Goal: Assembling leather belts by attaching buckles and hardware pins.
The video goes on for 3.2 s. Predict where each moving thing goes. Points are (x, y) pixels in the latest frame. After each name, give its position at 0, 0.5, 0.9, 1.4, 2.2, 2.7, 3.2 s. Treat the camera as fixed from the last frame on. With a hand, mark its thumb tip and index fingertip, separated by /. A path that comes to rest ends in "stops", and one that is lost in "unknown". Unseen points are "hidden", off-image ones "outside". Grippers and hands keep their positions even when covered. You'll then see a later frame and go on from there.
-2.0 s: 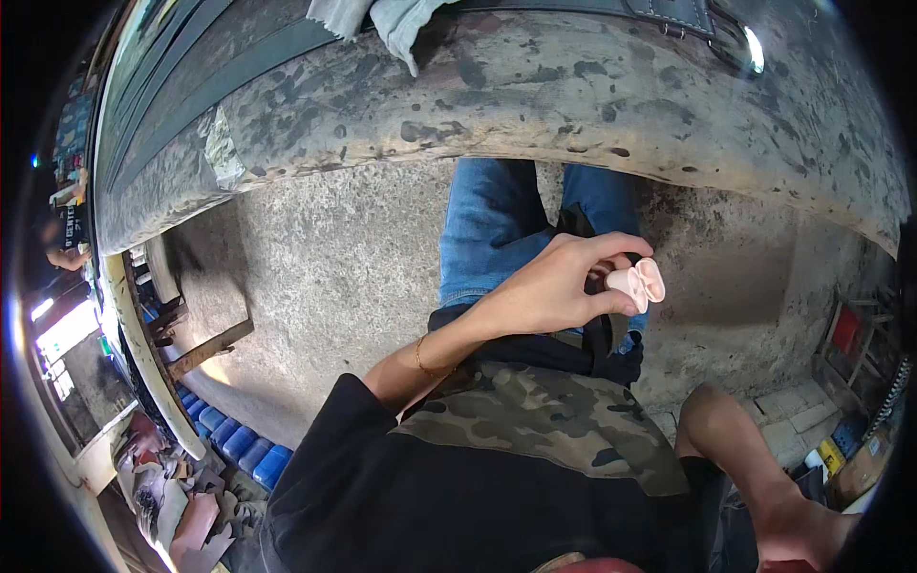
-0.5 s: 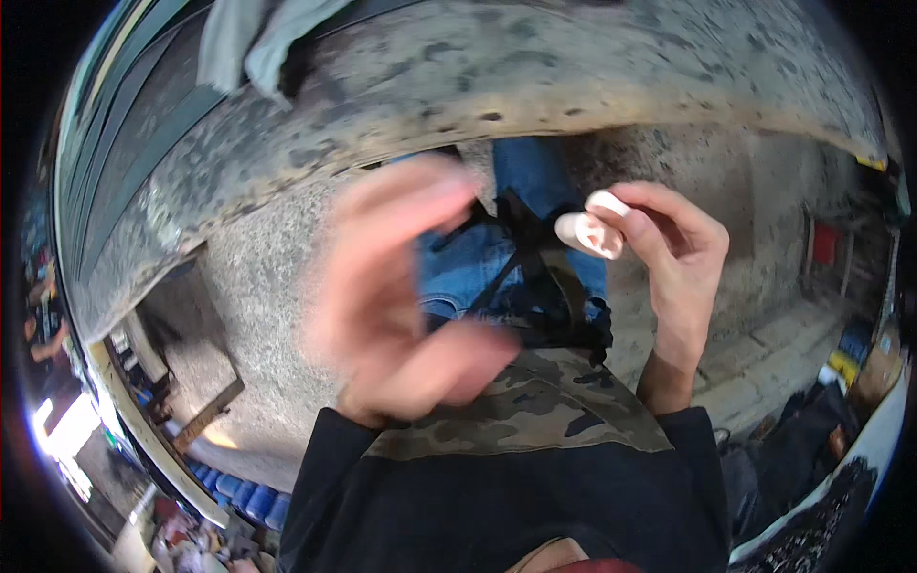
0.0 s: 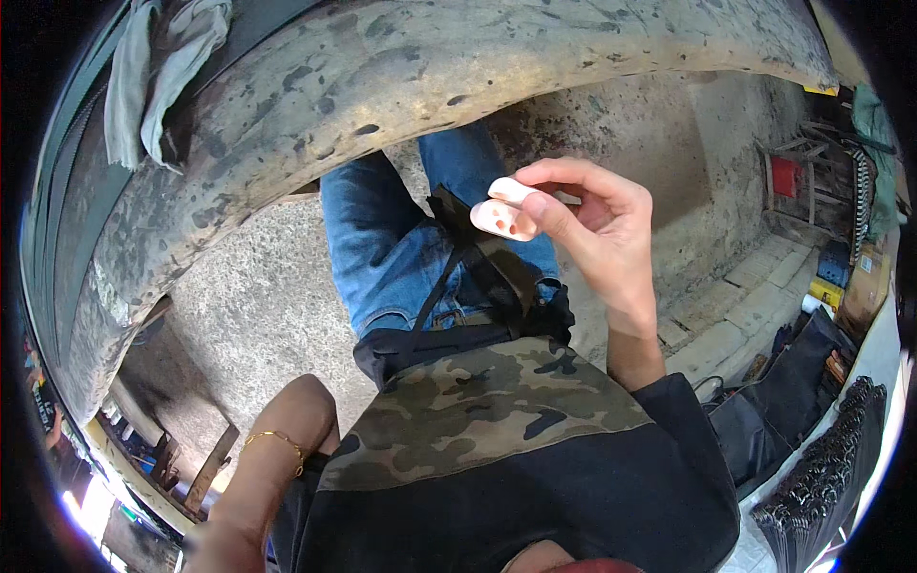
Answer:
pale pink earbud case: (506, 212) (487, 216) (469, 230) (464, 228) (465, 234) (514, 212) (554, 289)
small white earbud: hidden hidden (452, 252) (446, 242) (456, 234) hidden hidden
right hand: (527, 200)/(519, 172) (501, 206)/(493, 181) (480, 224)/(477, 205) (474, 230)/(475, 212) (480, 223)/(480, 202) (513, 232)/(505, 193) (537, 300)/(554, 283)

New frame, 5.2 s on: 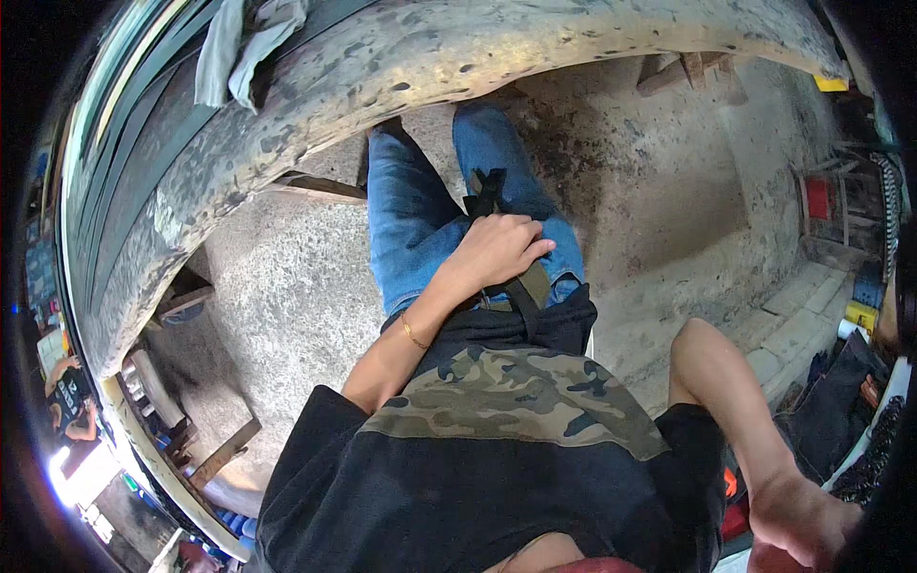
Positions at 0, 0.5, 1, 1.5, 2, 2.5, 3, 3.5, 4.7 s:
small glowing-tipped stick: hidden hidden hidden hidden (534, 199) (608, 216) (691, 241) hidden outside
left hand: (550, 244)/(529, 242) (540, 247)/(519, 246) (554, 248)/(514, 254) (555, 274)/(515, 273) (437, 313)/(430, 301) (554, 271)/(518, 275) (566, 290)/(562, 266) unknown

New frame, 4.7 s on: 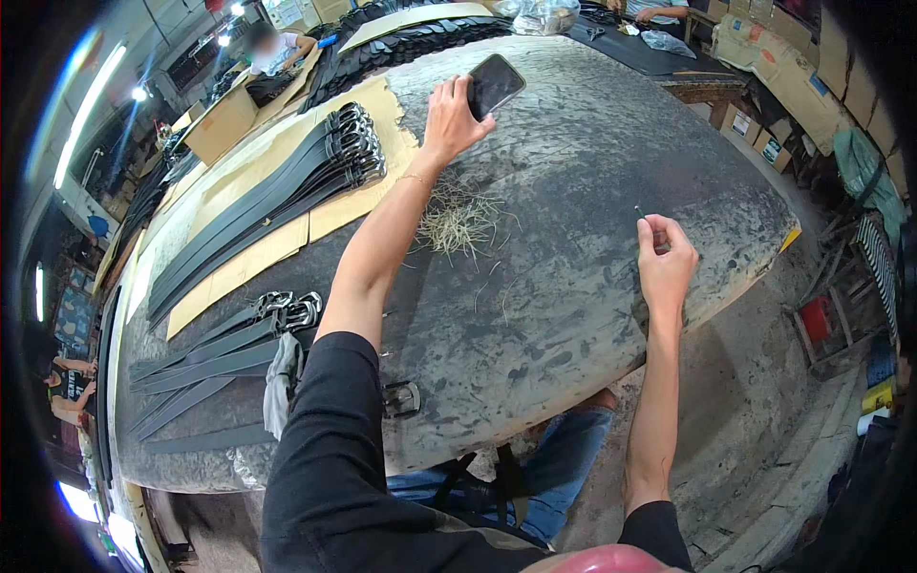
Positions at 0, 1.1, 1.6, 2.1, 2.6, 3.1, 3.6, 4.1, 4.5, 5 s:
gray cloth rag: (282, 384) (282, 384) (282, 384) (282, 384) (304, 383) (308, 393) (380, 441) (418, 409) (645, 425) (421, 447)
small glowing-tipped stick: (640, 213) (628, 214) (645, 199) (754, 363) (682, 402) (615, 427) (577, 382) (607, 368) (714, 407) (584, 357)
black smartphone: (491, 86) (438, 132) (429, 140) stops
black leather belt with buckle: (229, 437) (229, 437) (229, 437) (229, 437) (229, 437) (229, 437) (229, 437) (229, 437) (229, 437) (251, 467)
left hand: (489, 113)/(469, 78) (440, 135)/(432, 113) outside (293, 487)/(285, 484) (315, 398)/(308, 390) (318, 388)/(302, 359) (371, 435)/(366, 417) (437, 436)/(451, 416) (629, 436)/(648, 423) (316, 432)/(301, 407)
right hand: (644, 222)/(648, 220) (633, 221)/(638, 221) (646, 205)/(650, 202) (748, 368)/(744, 367) (683, 410)/(684, 405) (621, 445)/(620, 431) (584, 391)/(581, 392) (615, 373)/(610, 368) (715, 422)/(714, 408) (589, 371)/(591, 352)

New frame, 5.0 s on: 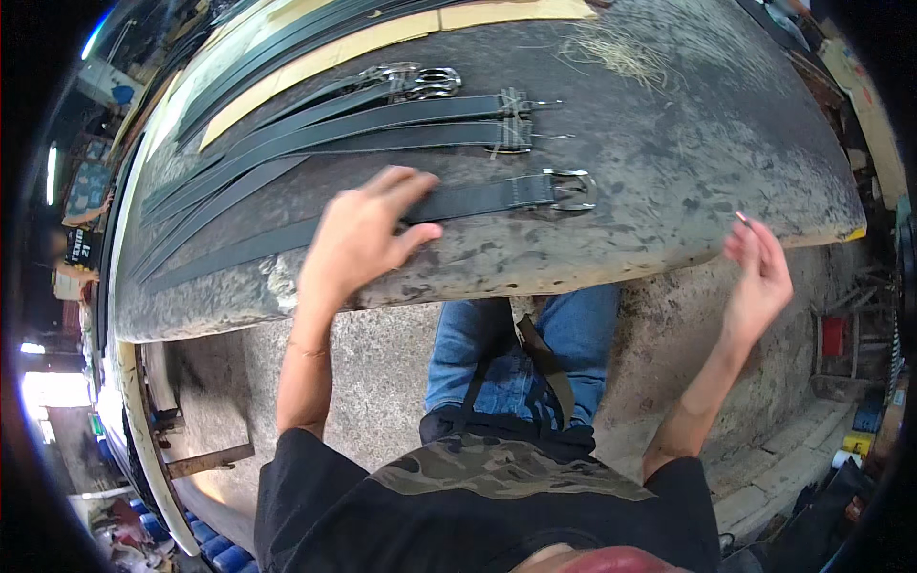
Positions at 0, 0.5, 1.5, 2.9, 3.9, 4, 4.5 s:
gray cloth rag: (602, 254) (316, 190) (248, 90) hidden hidden hidden (332, 58)
small glowing-tipped stick: (744, 219) (573, 67) outside hidden outside outside hidden
black leather belt with buckle: (387, 215) (331, 208) (351, 41) (372, 15) stops
left hand: (441, 219)/(428, 182) (430, 174)/(404, 170) (249, 97)/(248, 82) (137, 176)/(114, 173) (344, 42)/(333, 38) (342, 43)/(336, 36) (341, 24)/(335, 26)
right hand: (748, 232)/(747, 219) (586, 74)/(589, 74) outside outside outside outside outside

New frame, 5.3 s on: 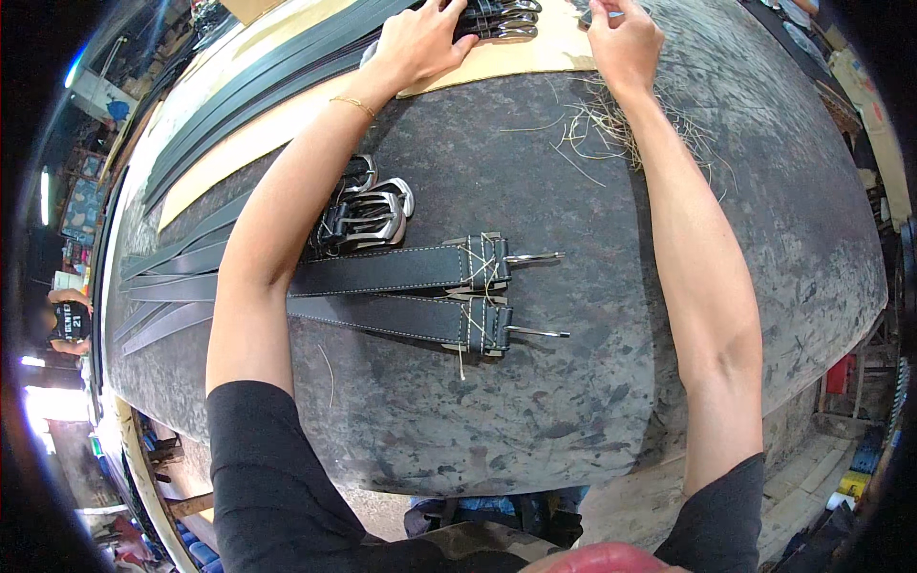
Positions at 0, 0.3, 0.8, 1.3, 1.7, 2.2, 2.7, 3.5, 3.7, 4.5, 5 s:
gray cloth rag: (372, 56) (371, 57) (369, 58) (390, 61) (408, 64) (363, 52) (379, 52) (382, 51) stops
left hand: (474, 39)/(454, 3) (468, 37)/(449, 3) (466, 37)/(448, 8) (439, 28)/(441, 7) (432, 31)/(435, 27) (446, 31)/(470, 19) (465, 31)/(475, 26) (475, 26)/(472, 27) stops
right hand: (596, 3)/(597, 0) (597, 3)/(597, 1) (598, 5)/(598, 2) (598, 2)/outside (615, 3)/(617, 2) stops

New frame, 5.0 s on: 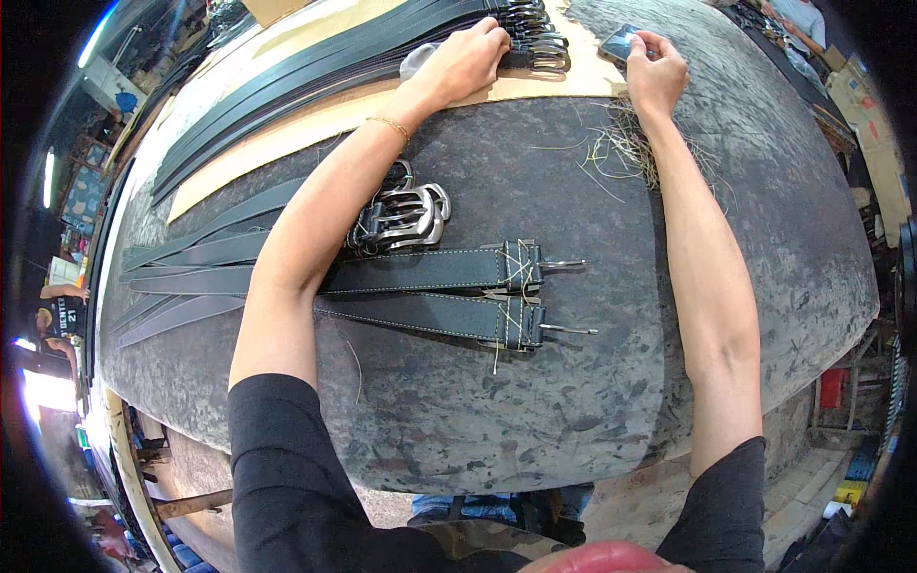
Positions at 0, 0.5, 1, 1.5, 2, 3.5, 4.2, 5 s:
gray cloth rag: (418, 62) (401, 59) (484, 162) (491, 164) (494, 158) hidden (496, 154) (498, 152)
small glowing-tipped stick: hidden hidden (658, 45) (586, 194) (578, 198) (581, 190) (585, 188) (590, 182)
black leather belt with buckle: (330, 87) (315, 95) (307, 169) (332, 177) (322, 189) hidden (313, 192) (314, 191)
left hand: (504, 50)/(503, 44) (489, 57)/(492, 45) (535, 208)/(540, 183) (543, 213)/(545, 189) (550, 207)/(549, 187) unknown
right hand: (634, 36)/(637, 33) (635, 31)/(636, 28) (679, 50)/(664, 41) (599, 196)/(598, 186) (594, 198)/(593, 189) (598, 191)/(597, 182) (598, 190)/(596, 181) (601, 185)/(599, 176)

